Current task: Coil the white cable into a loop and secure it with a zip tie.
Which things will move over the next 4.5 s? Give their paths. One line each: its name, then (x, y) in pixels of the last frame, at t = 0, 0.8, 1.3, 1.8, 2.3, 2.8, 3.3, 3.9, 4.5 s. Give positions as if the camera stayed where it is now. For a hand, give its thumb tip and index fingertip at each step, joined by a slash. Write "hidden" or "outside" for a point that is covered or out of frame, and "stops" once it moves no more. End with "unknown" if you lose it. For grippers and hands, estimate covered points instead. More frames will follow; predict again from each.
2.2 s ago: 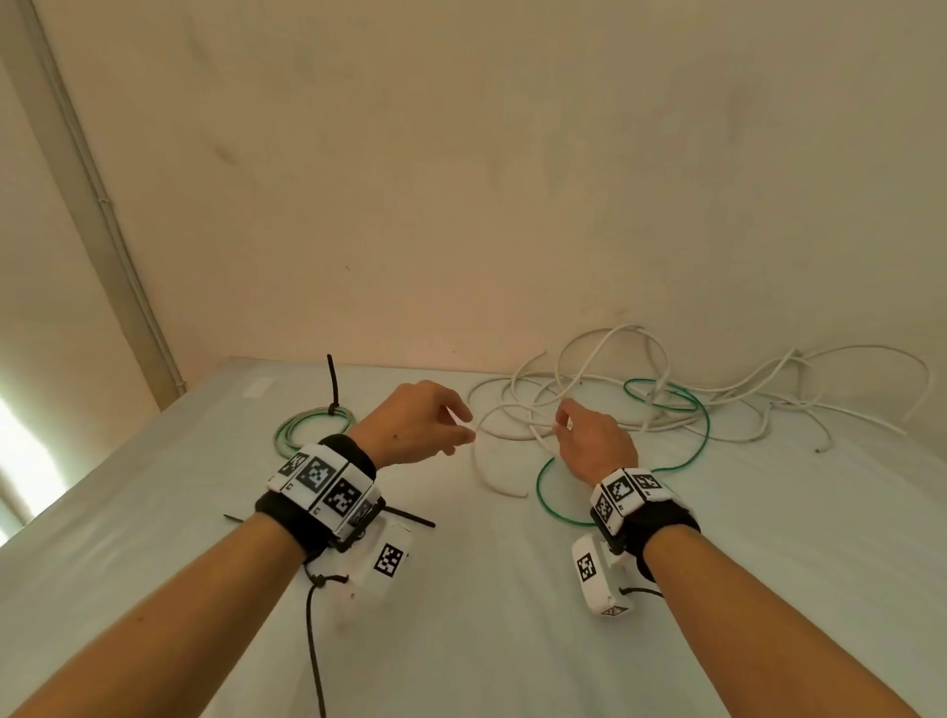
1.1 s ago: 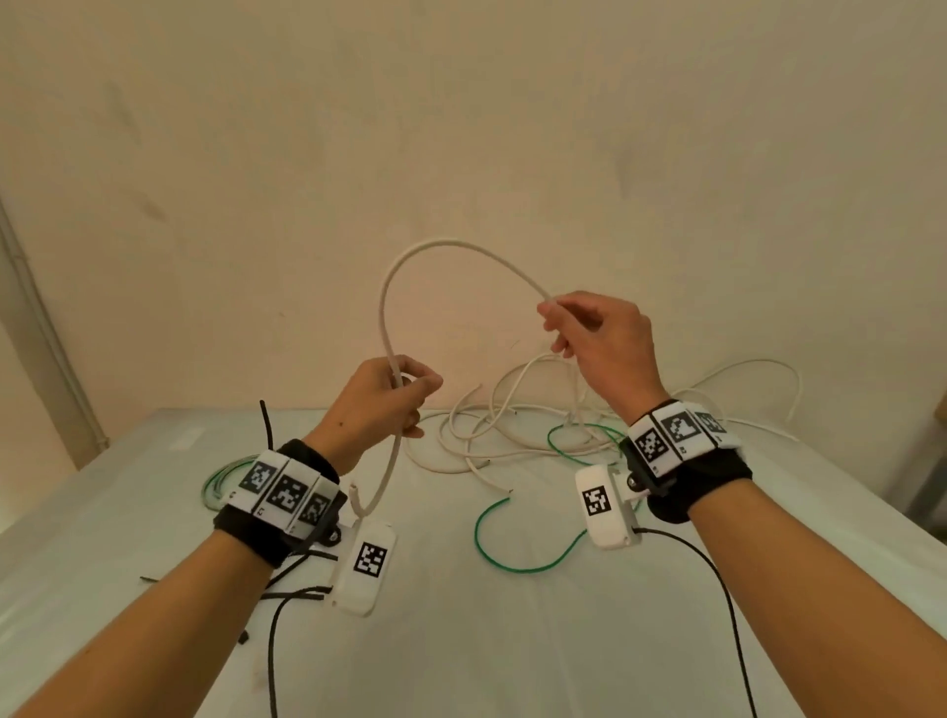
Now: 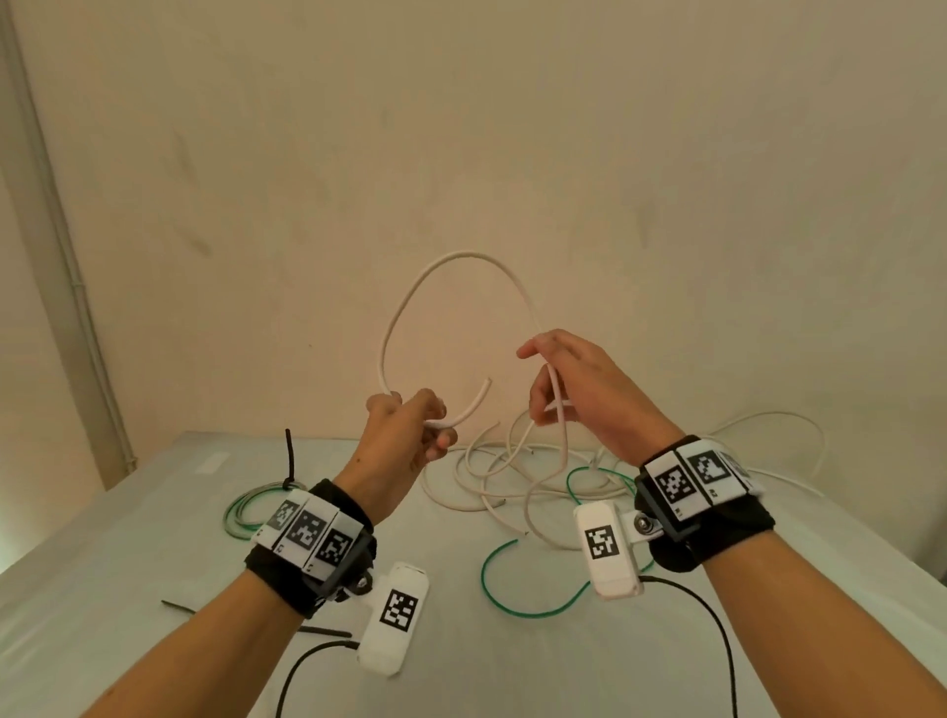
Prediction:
white cable: (466, 311) (460, 348) (504, 393) (525, 390) (484, 403) (444, 464) (474, 342) (479, 368) (478, 372)
left hand: (435, 409)/(419, 399) (415, 362)/(426, 347) (501, 437)/(488, 426) (502, 413)/(496, 433) (457, 384)/(474, 394) (485, 416)/(451, 429) (430, 294)/(431, 337) (445, 334)/(447, 365) (443, 349)/(448, 384)
right hand: (537, 342)/(520, 359) (495, 330)/(506, 358) (531, 339)/(516, 358) (569, 348)/(548, 369) (522, 403)/(525, 410) (488, 402)/(482, 396) (507, 327)/(474, 327) (494, 344)/(506, 384) (511, 340)/(495, 367)

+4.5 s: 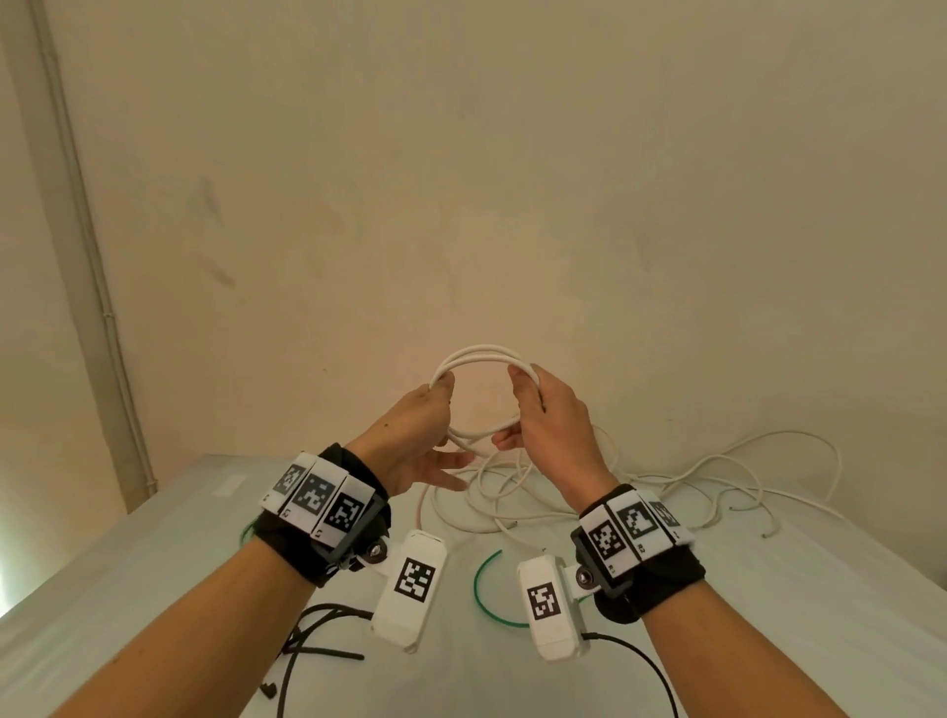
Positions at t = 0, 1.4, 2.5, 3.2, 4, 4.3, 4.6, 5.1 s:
white cable: (485, 395) (472, 479) (497, 444) (493, 442) (484, 474) (477, 474) (471, 489) (480, 515)
left hand: (452, 374)/(457, 407) (507, 438)/(497, 441) (472, 429)/(473, 471) (470, 405)/(453, 400) (447, 426)/(470, 442) (456, 407)/(474, 382) (470, 412)/(488, 382) (473, 430)/(494, 427)
right hand: (516, 364)/(502, 391) (498, 460)/(500, 453) (520, 392)/(524, 416) (533, 410)/(537, 436) (504, 413)/(486, 418) (507, 419)/(488, 423) (497, 427)/(480, 434) (477, 438)/(467, 455)

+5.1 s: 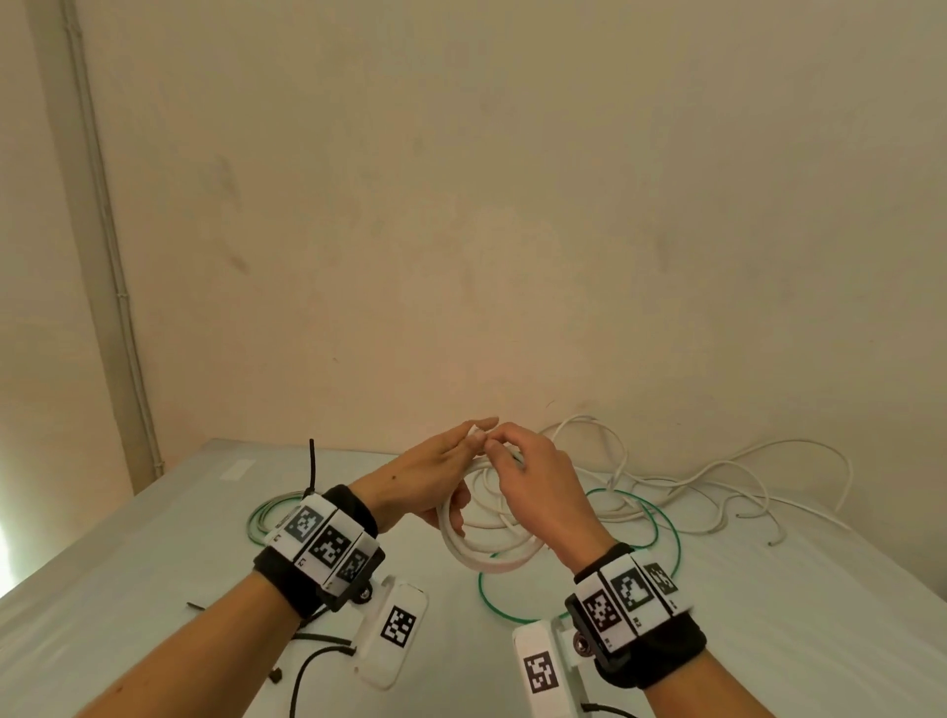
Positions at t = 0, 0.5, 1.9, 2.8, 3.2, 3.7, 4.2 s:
white cable: (491, 511) (493, 510) (485, 480) (390, 500) (309, 554) (295, 574) (413, 547)
black zip tie: hidden hidden hidden hidden (357, 605) (363, 553) (469, 470)
left hand: (488, 425)/(508, 423) (478, 474)/(481, 486) (441, 426)/(464, 440) (380, 421)/(368, 459) (307, 484)/(291, 507) (301, 503)/(286, 527) (412, 473)/(420, 500)
right hand: (491, 434)/(480, 450) (485, 446)/(480, 453) (519, 412)/(518, 417) (398, 455)/(395, 471) (379, 482)/(360, 523) (400, 569)/(404, 573) (440, 488)/(431, 484)

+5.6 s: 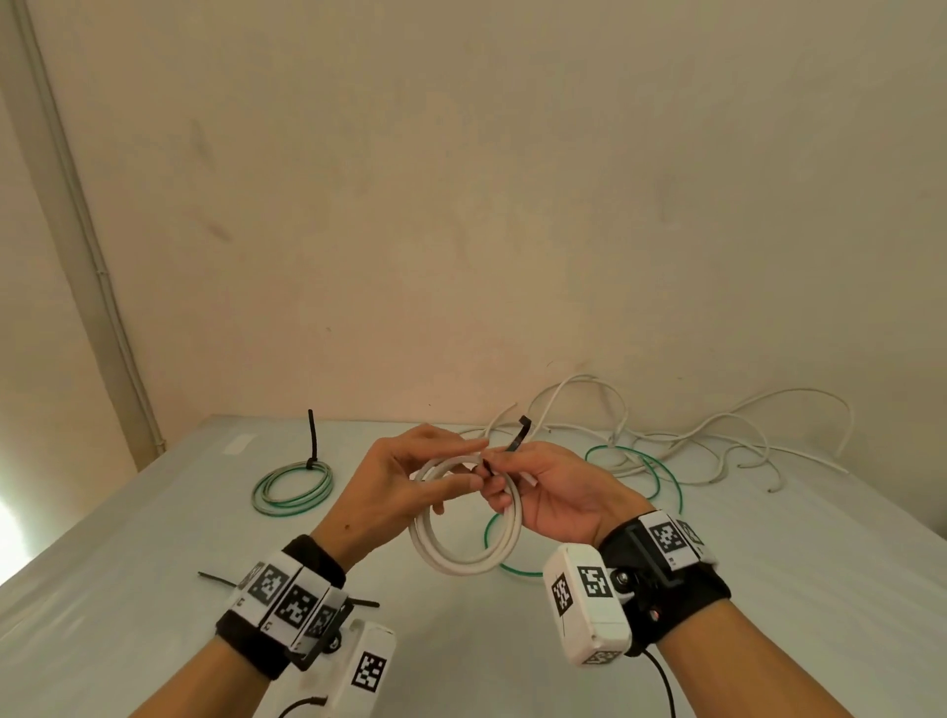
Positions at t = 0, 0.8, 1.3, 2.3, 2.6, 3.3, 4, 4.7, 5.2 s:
white cable: (466, 514) (473, 507) (465, 513) (447, 509) (454, 491) (459, 488) (467, 486) (472, 485) (477, 473)
black zip tie: (512, 441) (495, 453) (498, 455) (486, 447) (488, 434) (498, 436) (504, 436) (504, 439) (496, 419)
left hand: (476, 480)/(482, 439) (482, 443)/(479, 448) (486, 452)/(485, 455) (483, 441)/(487, 453) (484, 424)/(492, 435) (490, 423)/(498, 434) (495, 421)/(504, 434) (503, 418)/(500, 434) (491, 401)/(496, 419)
right hand: (483, 462)/(468, 466) (497, 429)/(481, 450) (518, 416)/(500, 443) (498, 425)/(479, 416) (502, 411)/(483, 402) (510, 414)/(493, 404) (515, 412)/(499, 401) (511, 416)/(495, 410) (486, 437)/(484, 393)

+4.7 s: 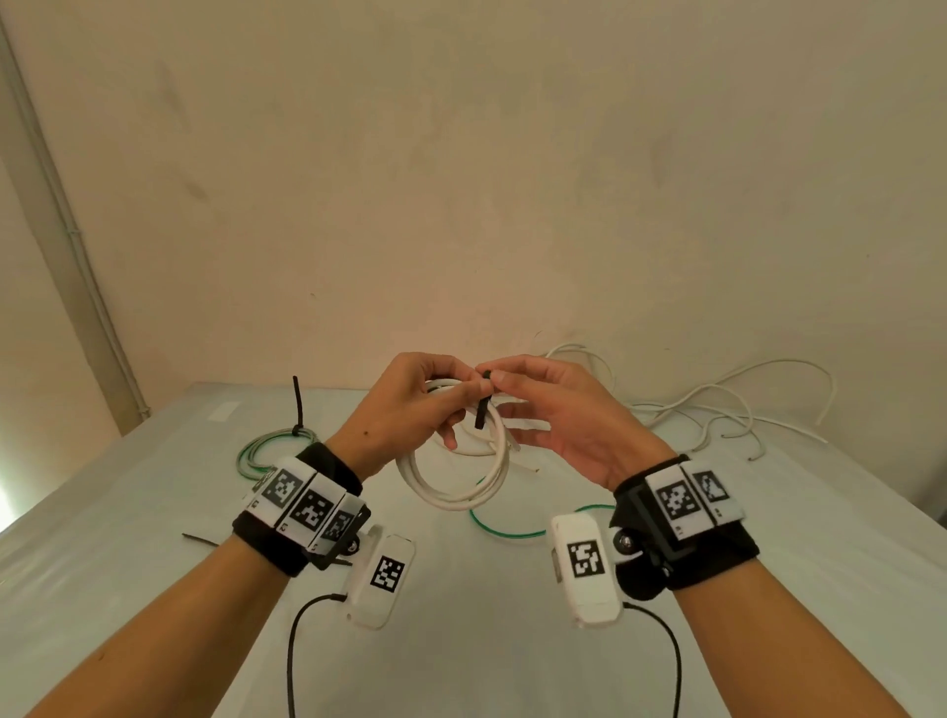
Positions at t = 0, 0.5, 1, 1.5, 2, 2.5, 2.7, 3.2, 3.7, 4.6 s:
white cable: (453, 447) (459, 435) (468, 441) (466, 443) (462, 444) (463, 446) (471, 457) (488, 476) (482, 471) (478, 466)
black zip tie: (484, 400) (476, 381) (478, 381) (474, 390) (470, 390) (471, 389) (476, 400) (473, 421) (469, 403) (450, 398)
left hand: (486, 381)/(482, 398) (474, 364)/(478, 383) (476, 364)/(466, 384) (474, 368)/(472, 376) (467, 368)/(474, 360) (456, 354)/(473, 365) (467, 373)/(477, 357) (471, 389)/(477, 398) (467, 371)/(478, 389) (436, 363)/(453, 374)
right hand: (493, 379)/(477, 373) (468, 400)/(467, 357) (472, 392)/(478, 356) (463, 400)/(478, 348) (465, 394)/(483, 380) (470, 391)/(489, 395) (473, 405)/(495, 405) (471, 429)/(486, 426) (471, 409)/(473, 408) (465, 411)/(461, 411)

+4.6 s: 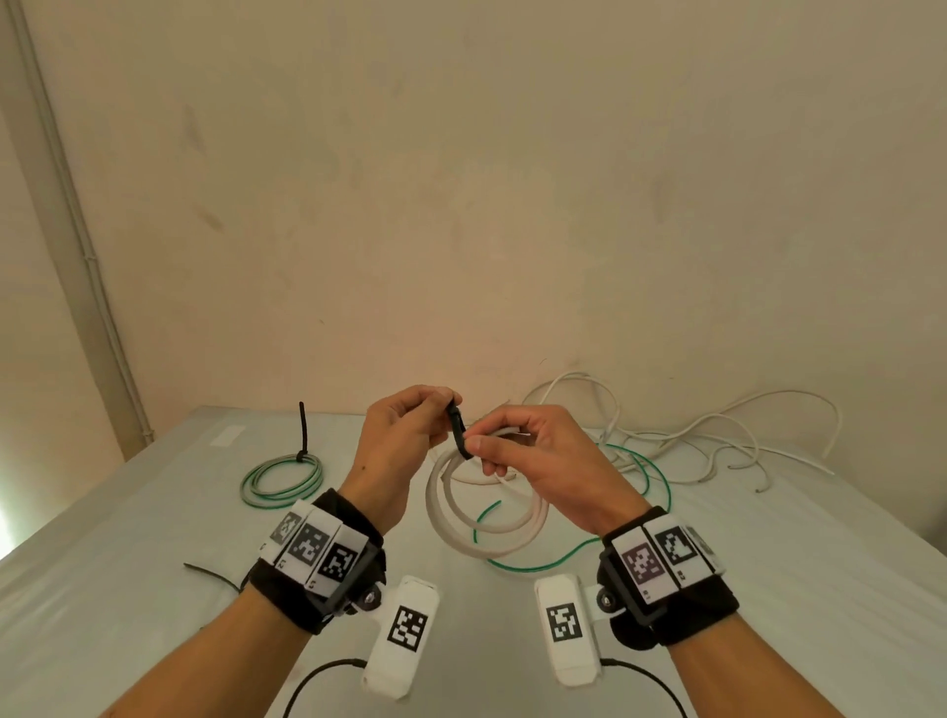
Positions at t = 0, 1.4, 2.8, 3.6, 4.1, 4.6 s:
white cable: (487, 499) (479, 536) (456, 477) (393, 476) (331, 470) (326, 441)
black zip tie: (459, 429) (452, 431) (479, 386) (389, 405) (344, 426) (332, 387)
left hand: (445, 394)/(461, 406) (432, 380)/(449, 395) (472, 406)/(483, 427) (379, 406)/(392, 419) (293, 392)/(291, 442) (295, 445)/(305, 434)
right hand: (474, 443)/(470, 443) (455, 439)/(449, 459) (478, 398)/(468, 403) (409, 433)/(392, 426) (357, 444)/(354, 455) (334, 440)/(326, 433)

